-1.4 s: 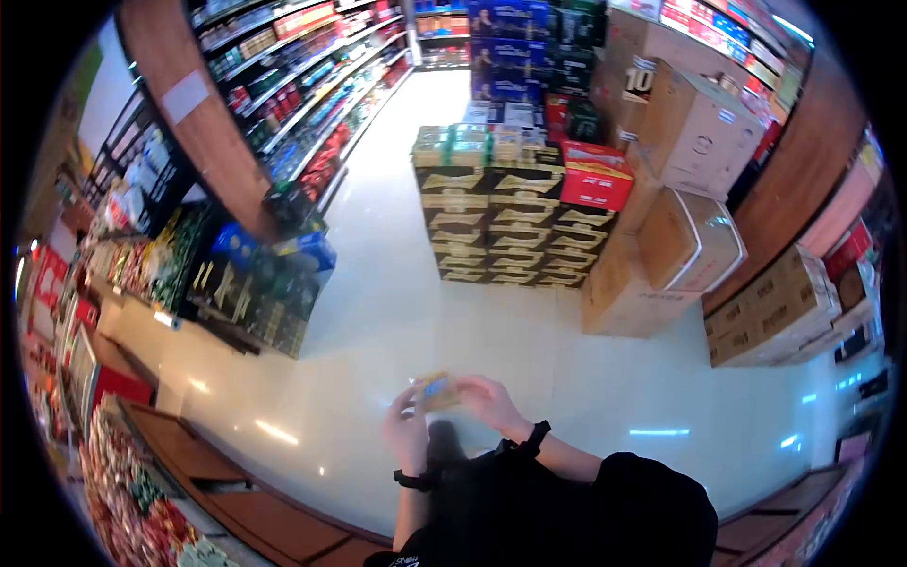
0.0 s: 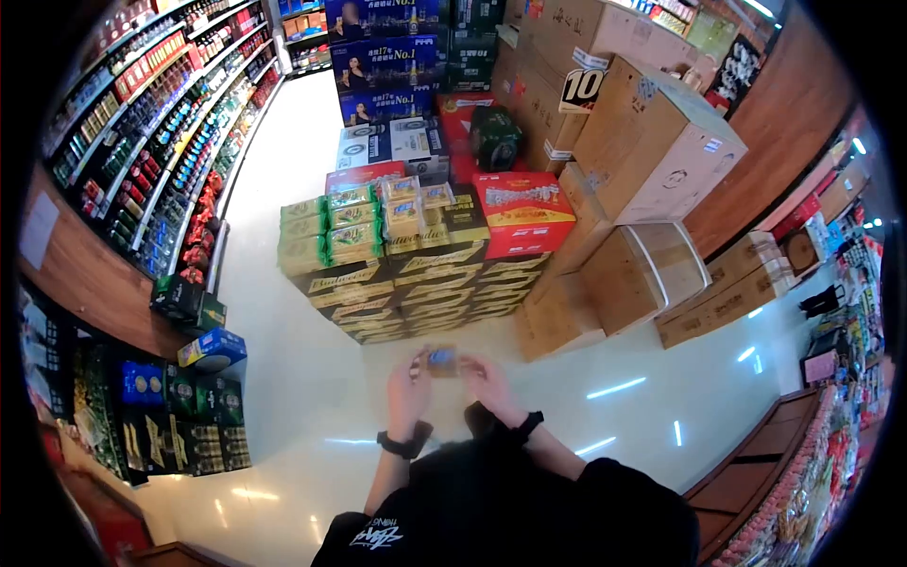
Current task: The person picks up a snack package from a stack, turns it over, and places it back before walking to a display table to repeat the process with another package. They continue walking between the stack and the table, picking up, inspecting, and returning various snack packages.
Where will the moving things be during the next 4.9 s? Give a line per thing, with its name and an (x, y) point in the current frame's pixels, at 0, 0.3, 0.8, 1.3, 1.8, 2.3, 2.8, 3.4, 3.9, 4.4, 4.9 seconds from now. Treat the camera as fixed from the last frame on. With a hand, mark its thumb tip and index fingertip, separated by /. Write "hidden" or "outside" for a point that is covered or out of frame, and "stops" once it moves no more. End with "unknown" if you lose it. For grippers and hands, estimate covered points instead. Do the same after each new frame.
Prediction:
yellow cracker pack with blue label: (442, 361) (459, 312) (480, 255) (456, 198) (444, 189) (438, 193) (437, 195) (437, 195) hidden hidden hidden
left hand: (424, 371)/(425, 351) (444, 318)/(444, 298) (470, 265)/(473, 243) (453, 211)/(448, 192) (452, 192)/(441, 183) (458, 195)/(447, 182) (467, 206)/(461, 198) (386, 340)/(379, 329) (372, 532)/(365, 528) outside outside
right hand: (464, 370)/(461, 354) (482, 315)/(477, 302) (499, 264)/(496, 256) (476, 202)/(471, 199) (462, 195)/(459, 193) (453, 197)/(450, 194) (466, 190)/(461, 191) (377, 301)/(377, 307) (343, 490)/(346, 493) outside outside

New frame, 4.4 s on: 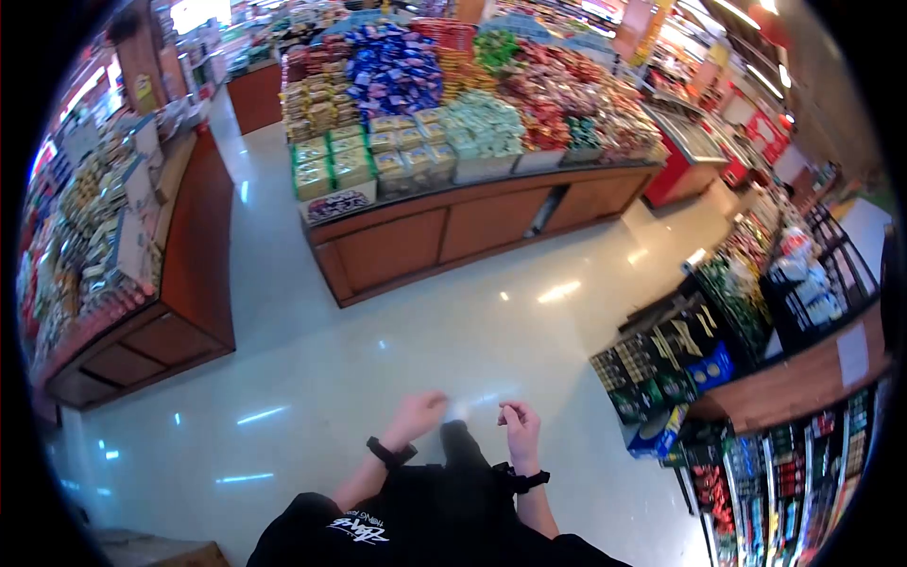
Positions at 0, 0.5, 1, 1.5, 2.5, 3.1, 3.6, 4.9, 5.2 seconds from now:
yellow cracker pack with blue label: (383, 140) (383, 140) (383, 140) (383, 140) (383, 140) (383, 140) (382, 137) (400, 119) (444, 126)
left hand: (441, 401)/(446, 394) (437, 326)/(438, 323) (415, 272)/(418, 271) (369, 195)/(375, 193) (354, 173)/(359, 171) (372, 140)/(372, 136) (376, 130)/(372, 129) (381, 116)/(385, 114) (428, 122)/(430, 120)
right hand: (506, 404)/(501, 403) (509, 306)/(504, 306) (481, 254)/(477, 256) (425, 194)/(422, 197) (395, 169)/(393, 169) (404, 131)/(404, 130) (384, 130)/(390, 126) (407, 118)/(406, 119) (449, 126)/(455, 125)

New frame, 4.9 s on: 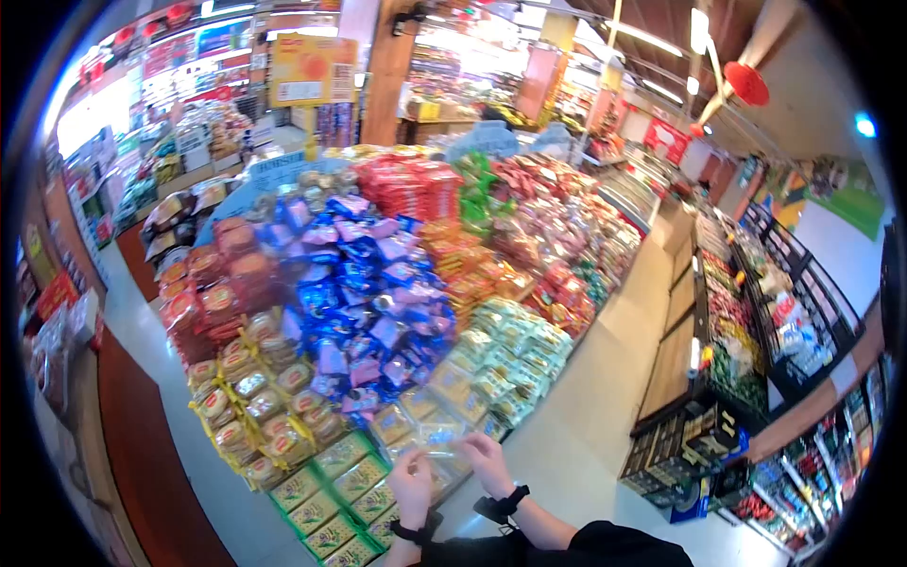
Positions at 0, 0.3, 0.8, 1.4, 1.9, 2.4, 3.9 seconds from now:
yellow cracker pack with blue label: (441, 435) (517, 433) (617, 478) (665, 526) (691, 556) outside hidden
left hand: (423, 456)/(424, 448) (504, 445)/(503, 439) (611, 482)/(613, 466) (662, 520)/(666, 510) (697, 544)/(702, 539) (716, 559)/(722, 557) unknown
right hand: (461, 441)/(456, 438) (538, 446)/(544, 438) (636, 489)/(641, 483) (678, 541)/(685, 534) outside/(704, 564) outside unknown

